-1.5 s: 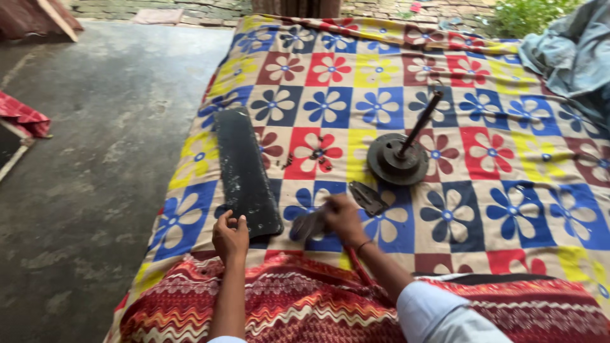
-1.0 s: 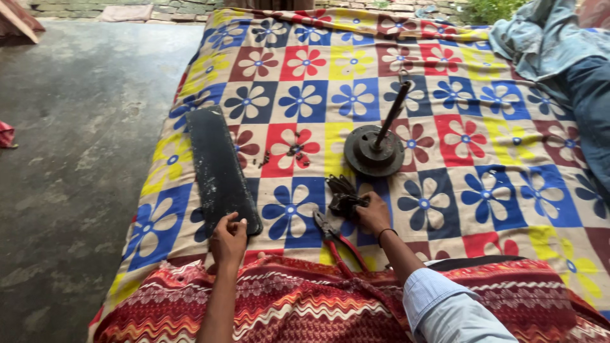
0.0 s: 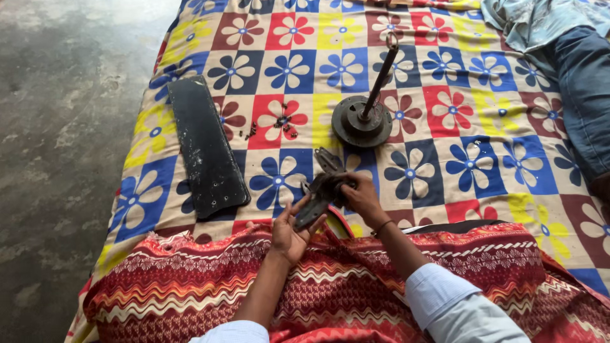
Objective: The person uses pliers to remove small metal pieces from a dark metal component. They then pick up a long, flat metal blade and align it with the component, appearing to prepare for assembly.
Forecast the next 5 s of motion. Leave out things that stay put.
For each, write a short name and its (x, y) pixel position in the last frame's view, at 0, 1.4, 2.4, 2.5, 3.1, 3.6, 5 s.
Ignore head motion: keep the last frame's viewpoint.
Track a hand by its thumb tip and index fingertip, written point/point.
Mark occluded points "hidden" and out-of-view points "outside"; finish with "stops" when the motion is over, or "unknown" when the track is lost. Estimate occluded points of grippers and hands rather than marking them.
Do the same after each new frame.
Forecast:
dark cleaning rag: (334, 187) (303, 222) (310, 213) (327, 210) (321, 214) (304, 210) (307, 228)
dark metal fan blade bracket: (313, 210) (303, 205) (295, 212) (303, 213) (305, 209) (302, 204) (303, 211)
left hand: (286, 198)/(311, 192) (274, 193)/(306, 190) (283, 193)/(290, 192) (288, 198)/(288, 200) (292, 204)/(300, 193) (268, 187)/(308, 184) (276, 197)/(306, 196)
right hand: (343, 184)/(338, 174) (300, 222)/(297, 212) (307, 220)/(306, 207) (320, 213)/(317, 208) (322, 197)/(318, 190) (305, 213)/(302, 206) (302, 228)/(305, 224)

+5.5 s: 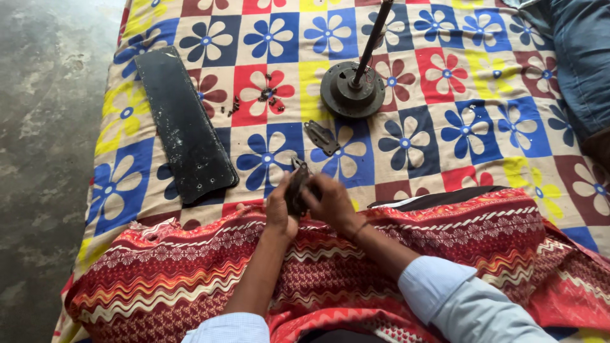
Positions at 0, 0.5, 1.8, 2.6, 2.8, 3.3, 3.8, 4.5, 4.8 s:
dark cleaning rag: (305, 193) (319, 181) (296, 217) (303, 218) (322, 181) (303, 205) (305, 210) (326, 181) (299, 204)
dark metal fan blade bracket: (295, 191) (300, 189) (296, 193) (303, 192) (305, 201) (302, 188) (303, 187) (305, 197) (302, 189)
left hand: (283, 173)/(298, 173) (280, 172)/(300, 164) (261, 172)/(300, 169) (269, 174)/(310, 173) (271, 172)/(313, 174) (269, 172)/(305, 172) (271, 170)/(311, 172) stops
right hand: (304, 190)/(307, 189) (325, 173)/(319, 167) (303, 221)/(292, 208) (313, 226)/(301, 204) (321, 193)/(315, 173) (309, 213)/(299, 190) (305, 211)/(301, 195) (321, 177)/(322, 160) (307, 215)/(299, 198)

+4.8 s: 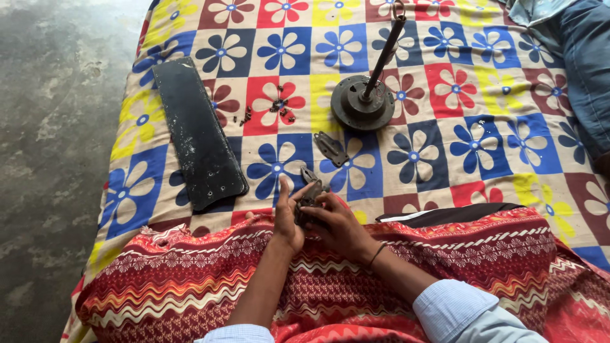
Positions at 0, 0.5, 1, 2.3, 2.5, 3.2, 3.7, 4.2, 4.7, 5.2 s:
dark cleaning rag: (305, 212) (309, 208) (323, 201) (349, 187) (339, 181) (319, 194) (307, 205) (311, 214) (317, 203) (331, 194)
dark metal fan blade bracket: (308, 198) (306, 201) (306, 210) (322, 199) (316, 199) (305, 204) (310, 193) (312, 195) stops
left hand: (278, 179)/(317, 183) (280, 182)/(314, 185) (287, 179)/(318, 181) (306, 189)/(322, 183) (296, 188)/(316, 184) (293, 190)/(313, 184) (287, 187)/(309, 184) (290, 189)/(311, 183) stops
right hand: (312, 224)/(305, 206) (314, 216)/(309, 201) (319, 200)/(320, 185) (345, 176)/(348, 170) (342, 175)/(341, 165) (316, 200)/(313, 187) (312, 214)/(308, 193) (313, 217)/(312, 202) (321, 207)/(317, 197) (329, 199)/(328, 185)

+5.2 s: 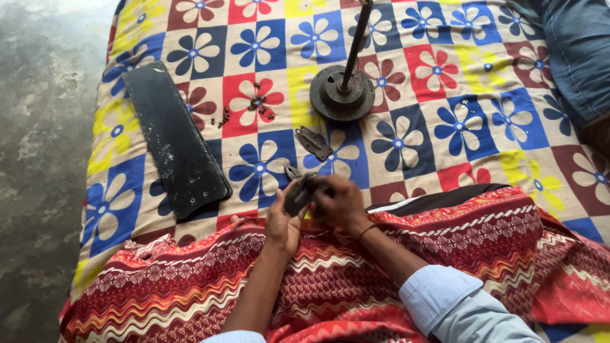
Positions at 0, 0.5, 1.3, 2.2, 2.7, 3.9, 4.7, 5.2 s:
dark cleaning rag: (317, 189) (318, 198) (318, 190) (294, 208) (295, 210) (298, 203) (322, 186) (332, 180)
dark metal fan blade bracket: (297, 196) (294, 191) (302, 203) (298, 192) (299, 191) (295, 195) (303, 195) (309, 204)
left hand: (277, 189)/(296, 181) (271, 188)/(290, 178) (285, 192)/(301, 185) (278, 191)/(295, 184) (274, 190)/(296, 183) (281, 187)/(301, 186) (286, 189)/(298, 184) (296, 194)/(307, 190)
right hand: (316, 193)/(312, 180) (318, 198)/(311, 186) (313, 189)/(313, 177) (295, 220)/(289, 199) (294, 218)/(290, 201) (298, 208)/(294, 193) (315, 184)/(314, 174) (328, 173)/(329, 167)

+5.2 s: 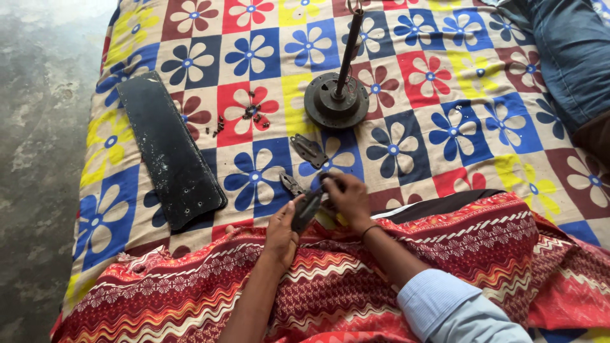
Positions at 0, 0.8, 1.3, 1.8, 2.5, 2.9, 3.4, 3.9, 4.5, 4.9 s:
dark cleaning rag: (329, 187) (317, 191) (290, 213) (288, 223) (294, 230) (318, 203) (291, 218) (292, 220) (302, 203) (312, 196)
dark metal fan blade bracket: (306, 212) (303, 216) (297, 198) (292, 204) (295, 206) (299, 213) (291, 202) (290, 205) stops
left hand: (293, 202)/(304, 197) (295, 203)/(301, 194) (264, 196)/(294, 194) (263, 197)/(297, 194) (264, 195)/(294, 195) (286, 198)/(300, 199) (267, 195)/(296, 192) (275, 199)/(302, 199) (261, 192)/(297, 186) (262, 195)/(299, 189)
right hand: (324, 181)/(326, 174) (308, 195)/(308, 179) (296, 221)/(289, 209) (297, 225)/(288, 214) (289, 239)/(284, 226) (311, 199)/(312, 190) (290, 222)/(285, 208) (301, 219)/(291, 207) (300, 206)/(298, 188) (309, 200)/(303, 188)

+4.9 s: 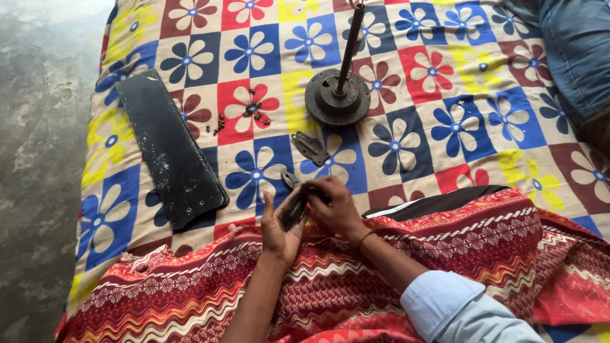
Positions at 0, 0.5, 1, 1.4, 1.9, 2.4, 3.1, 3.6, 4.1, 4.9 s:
dark cleaning rag: (313, 194) (311, 199) (326, 202) (347, 172) (317, 157) (317, 160) (308, 185) (290, 202) (283, 217) (300, 205)
dark metal fan blade bracket: (294, 208) (296, 210) (297, 210) (323, 161) (347, 150) stops
dark metal fan blade bracket: (311, 148) (311, 148) (311, 148) (311, 148) (311, 148) (307, 151) (296, 216) (284, 204) (286, 194) (298, 184)
left hand: (263, 193)/(300, 188) (281, 191)/(301, 189) (280, 188)/(301, 196) (271, 188)/(286, 192) (280, 194)/(289, 195) (282, 195)/(289, 198) (282, 188)/(308, 193) (266, 190)/(296, 190) (247, 198)/(291, 185) (276, 188)/(295, 185)
right hand: (310, 198)/(304, 186) (309, 202)/(303, 190) (318, 191)/(314, 193) (349, 164)/(347, 162) (307, 165)/(314, 141) (310, 172)/(320, 156) (298, 200)/(298, 178) (297, 211)/(290, 189) (286, 225)/(282, 204) (298, 210)/(304, 193)

